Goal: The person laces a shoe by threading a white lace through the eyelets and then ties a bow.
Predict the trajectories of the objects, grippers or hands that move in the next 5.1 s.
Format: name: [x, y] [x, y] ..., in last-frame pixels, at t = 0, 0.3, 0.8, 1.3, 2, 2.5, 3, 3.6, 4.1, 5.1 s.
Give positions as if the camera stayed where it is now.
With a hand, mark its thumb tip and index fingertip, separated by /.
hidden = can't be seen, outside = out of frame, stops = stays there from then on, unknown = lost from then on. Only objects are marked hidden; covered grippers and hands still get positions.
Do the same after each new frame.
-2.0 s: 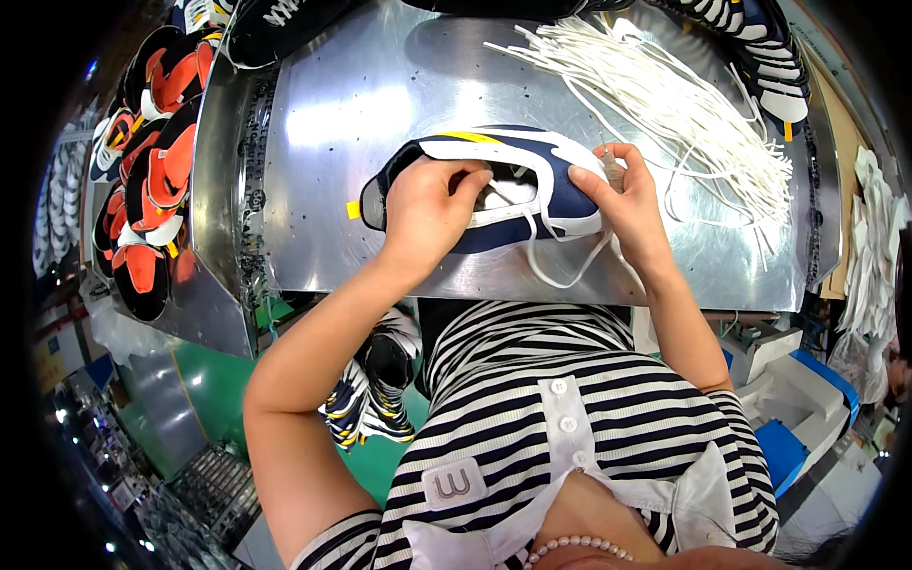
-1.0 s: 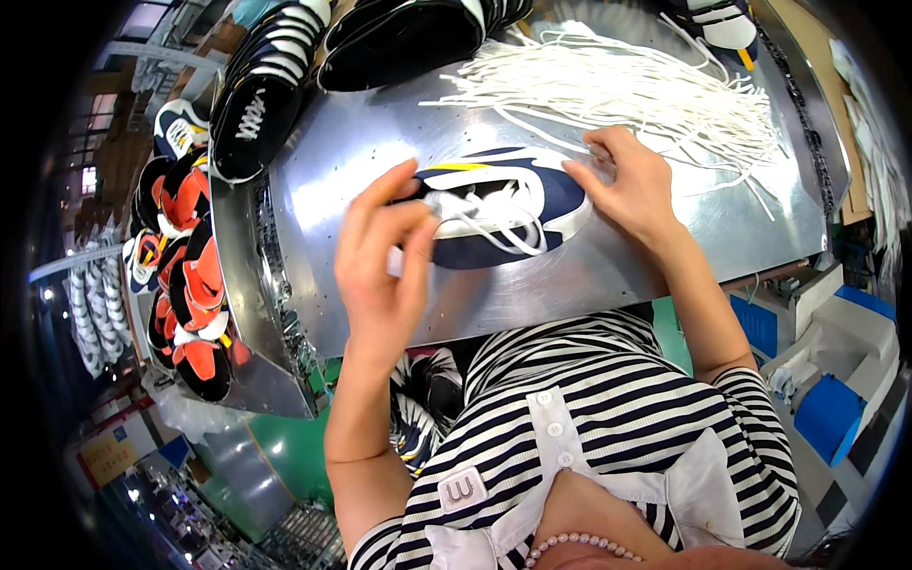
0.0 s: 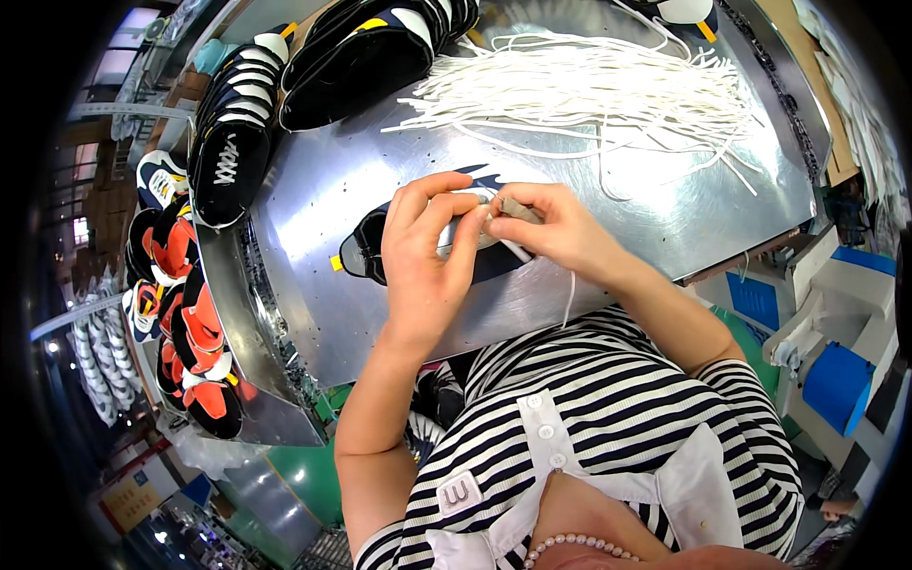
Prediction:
navy and white shoe upper: [449, 228] [442, 243] [451, 252] [450, 251] [460, 263] [463, 256] [450, 253] [460, 243] [460, 257] [452, 285]
white shoelace: [513, 245] [501, 247] [491, 265] [494, 267] [508, 279] [443, 260] [486, 247] [486, 247] [496, 261] [487, 292]
small lacing hook tool: [517, 209] [515, 197] [491, 226] [507, 233] hidden hidden hidden [514, 268] [539, 242] [487, 247]
left hand: [473, 213]/[470, 199] [427, 239]/[439, 243] [460, 232]/[459, 234] [462, 242]/[454, 234] [451, 259]/[461, 273] [357, 357]/[349, 337] [478, 285]/[464, 284] [478, 276]/[457, 265] [477, 298]/[457, 288] [468, 274]/[426, 254]
right hand: [490, 229]/[483, 223] [485, 214]/[481, 196] [472, 242]/[479, 204] [502, 236]/[507, 230] [513, 205]/[512, 192] [485, 191]/[490, 177] [500, 213]/[493, 190] [507, 273]/[511, 254] [524, 258]/[524, 241] [466, 263]/[462, 246]

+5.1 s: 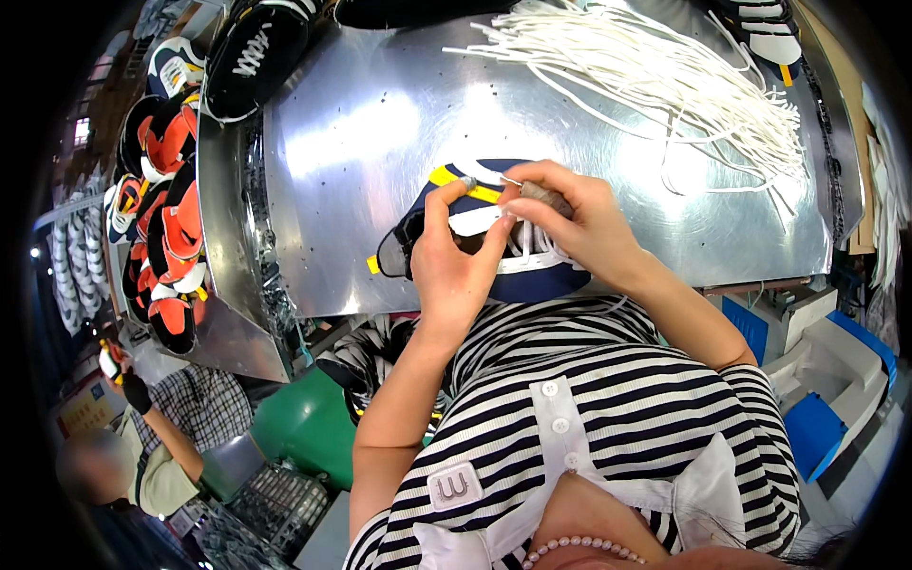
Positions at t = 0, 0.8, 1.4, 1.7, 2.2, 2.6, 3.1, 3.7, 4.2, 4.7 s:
navy and white shoe upper: [487, 228] [489, 200] [488, 181] [479, 154] [489, 166] [476, 176] [483, 169] [492, 169] [486, 175] [483, 188]
white shoelace: [524, 245] [519, 200] [526, 180] [523, 193] [528, 205] [531, 166] [531, 165] [529, 162] [529, 162] [526, 178]
small lacing hook tool: [542, 195] [576, 193] [579, 203] [610, 237] [578, 273] [559, 140] [563, 176] [566, 214] [556, 215] [545, 203]
left hand: [506, 220]/[463, 188] [478, 202]/[445, 168] [514, 223]/[494, 191] [492, 192]/[481, 183] [499, 207]/[499, 186] [510, 206]/[498, 188] [516, 201]/[492, 190] [516, 191]/[490, 189] [509, 192]/[484, 195] [521, 228]/[506, 216]
right hand: [514, 206]/[511, 188] [564, 210]/[576, 191] [559, 225]/[565, 210] [582, 262]/[576, 240] [549, 287]/[546, 276] [532, 144]/[525, 135] [561, 170]/[564, 161] [556, 219]/[561, 210] [549, 217]/[555, 211] [522, 211]/[535, 200]

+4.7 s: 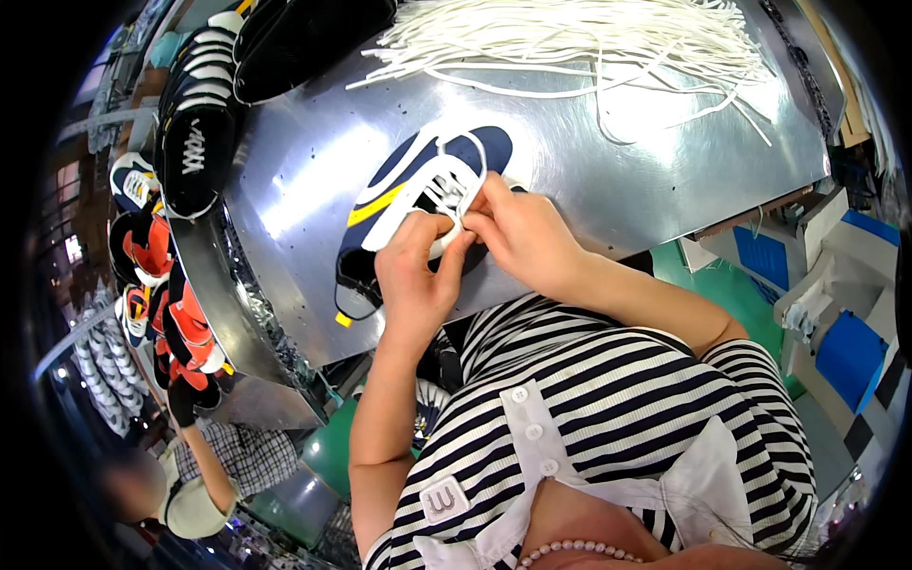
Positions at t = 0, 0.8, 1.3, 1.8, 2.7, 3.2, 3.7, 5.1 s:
navy and white shoe upper: [420, 211] [418, 224] [424, 227] [419, 231] [426, 223] [436, 230] [432, 223] [421, 205]
white shoelace: [452, 190] [466, 234] [454, 219] [443, 227] [464, 223] [456, 235] [460, 229] [436, 187]
small lacing hook tool: [484, 204] [458, 192] [483, 164] [459, 170] [486, 189] [475, 183] [466, 177] [483, 227]
left hand: [469, 237]/[450, 230] [461, 243]/[454, 240] [468, 240]/[400, 188] [410, 205]/[405, 187] [440, 208]/[402, 190] [431, 227]/[409, 192] [437, 211]/[393, 177] [432, 255]/[417, 238]
right hand: [466, 219]/[476, 204] [455, 221]/[441, 200] [454, 197]/[449, 185] [439, 198]/[434, 192] [470, 198]/[480, 187] [483, 166]/[481, 150] [458, 184]/[457, 175] [459, 242]/[471, 225]

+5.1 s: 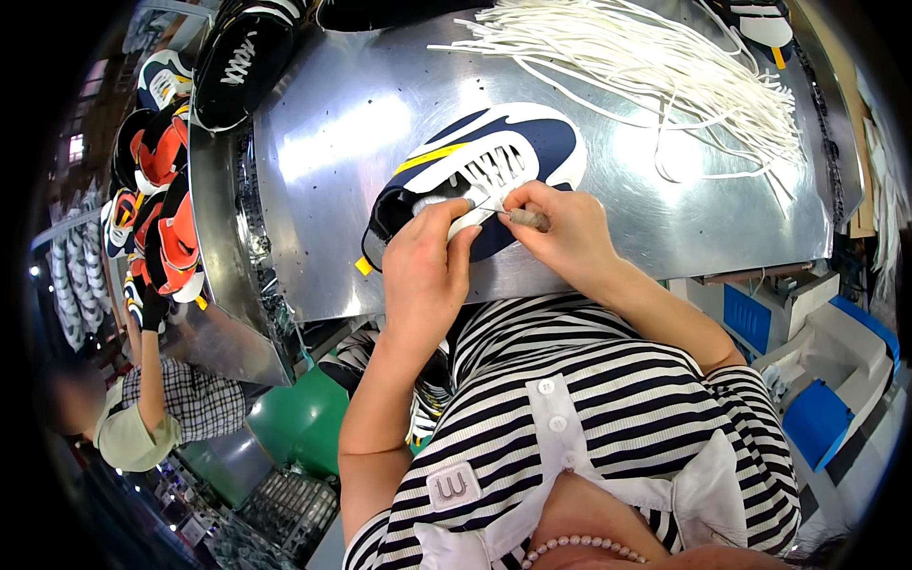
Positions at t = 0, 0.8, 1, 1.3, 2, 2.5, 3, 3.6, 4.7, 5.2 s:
navy and white shoe upper: [477, 178] [475, 176] [477, 177] [480, 185] [477, 203] [486, 200] [488, 209] [488, 192] hidden [231, 86]
white shoelace: [496, 168] [496, 168] [496, 168] [503, 177] [505, 205] stops
small lacing hook tool: [524, 218] [537, 219] [534, 217] [536, 193] [540, 137] [515, 154] [527, 169] [566, 123] [566, 115] hidden
left hand: [474, 230]/[464, 209] [487, 212]/[461, 197] [488, 220]/[472, 198] [486, 229]/[476, 201] [483, 261]/[449, 255] [475, 205]/[445, 164] [472, 200]/[443, 162] [407, 253]/[366, 235] [293, 118]/[273, 92] [453, 309]/[447, 302]
right hand: [499, 226]/[512, 213] [525, 223]/[530, 214] [519, 221]/[525, 216] [531, 215]/[538, 212] [525, 147]/[533, 133] [501, 168]/[506, 155] [518, 190]/[518, 180] [552, 130]/[541, 128] [582, 122]/[570, 103] [343, 327]/[312, 347]

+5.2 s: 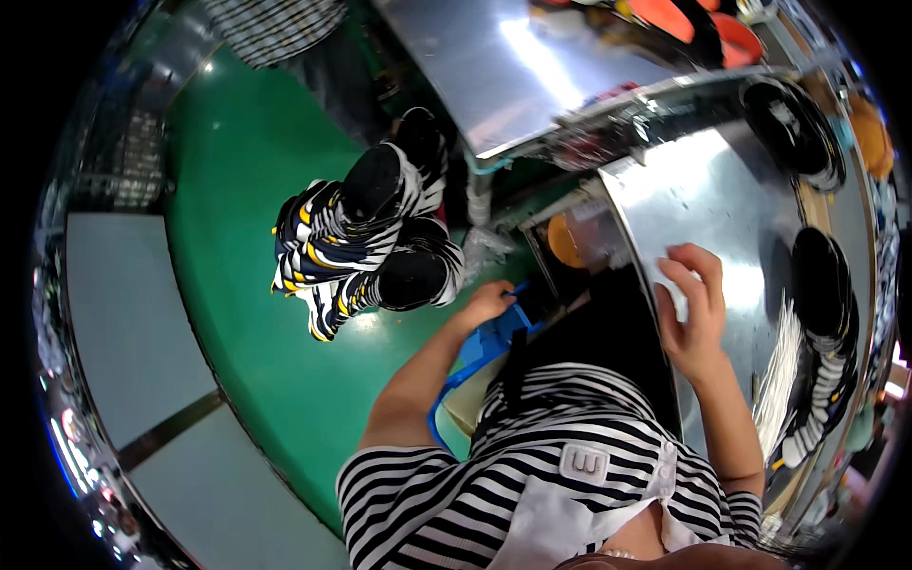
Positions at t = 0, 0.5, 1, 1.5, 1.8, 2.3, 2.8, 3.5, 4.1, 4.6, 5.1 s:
small lacing hook tool: hidden hidden hidden hidden hidden hidden [762, 385] [748, 412] [753, 439] [780, 425] [768, 425]
crumpled clear plastic bag: [487, 252] [487, 252] [490, 247] [548, 273] [616, 254] hidden hidden hidden hidden hidden hidden
navy and white shoe upper: [818, 278] [818, 278] [818, 278] [818, 278] [818, 278] [818, 278] [818, 278] [818, 278] [814, 275] [729, 383] [725, 387]
white shoelace: hidden hidden hidden hidden hidden hidden hidden hidden hidden [757, 437] [714, 436]
left hand: [512, 301]/[511, 289] [520, 272]/[507, 262] [506, 252]/[492, 253] [553, 272]/[552, 268] [663, 279]/[663, 269] [667, 265]/[664, 254] [571, 287]/[567, 275] [718, 352]/[735, 340] [824, 293]/[818, 278] [760, 335]/[748, 327] [721, 391]/[719, 362]
right hand: [659, 286]/[659, 262] [477, 139]/[468, 108] [481, 159]/[504, 139] [471, 154]/[476, 129] [471, 130]/[463, 103] [676, 243]/[680, 206] [750, 392]/[765, 380] [757, 412]/[757, 406] [755, 430]/[757, 430] [780, 414]/[779, 415] [735, 420]/[733, 420]

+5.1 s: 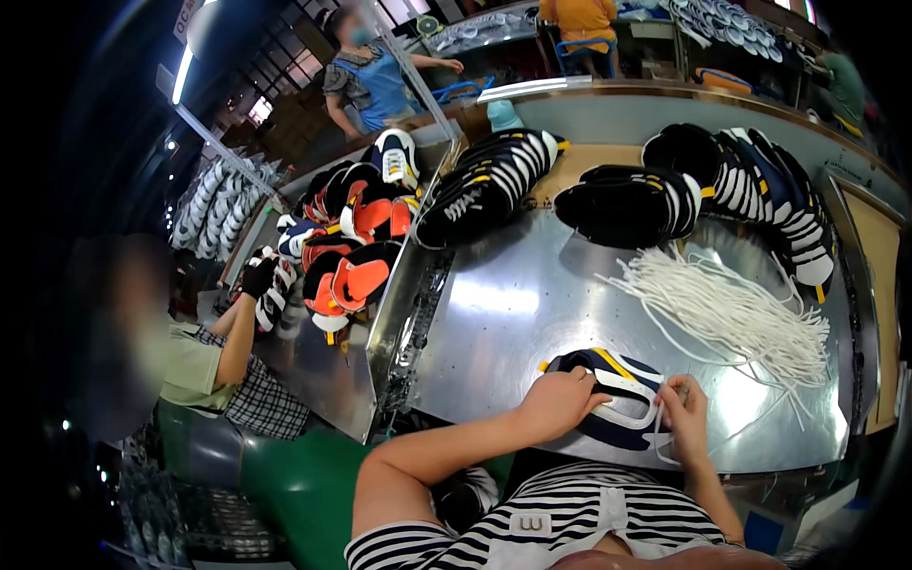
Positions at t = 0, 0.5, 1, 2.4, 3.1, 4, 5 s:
small lacing hook tool: [710, 337] [685, 366] [667, 383] [658, 379] [667, 370] [678, 359] [665, 361]
navy and white shoe upper: [606, 396] [614, 370] [608, 363] [600, 365] [592, 364] [606, 333] [608, 368]
white shoelace: [660, 420] [660, 374] [638, 379] [633, 404] [637, 419] [649, 370] [640, 377]
left hand: [605, 402]/[587, 388] [643, 366]/[643, 384] [627, 363]/[635, 360] [626, 371]/[628, 364] [614, 377]/[619, 369] [605, 372]/[606, 360] [618, 387]/[616, 369]
right hand: [664, 388]/[665, 389] [664, 359]/[668, 345] [642, 384]/[657, 365] [651, 378]/[655, 367] [639, 383]/[649, 362] [657, 356]/[662, 351] [640, 361]/[641, 351]

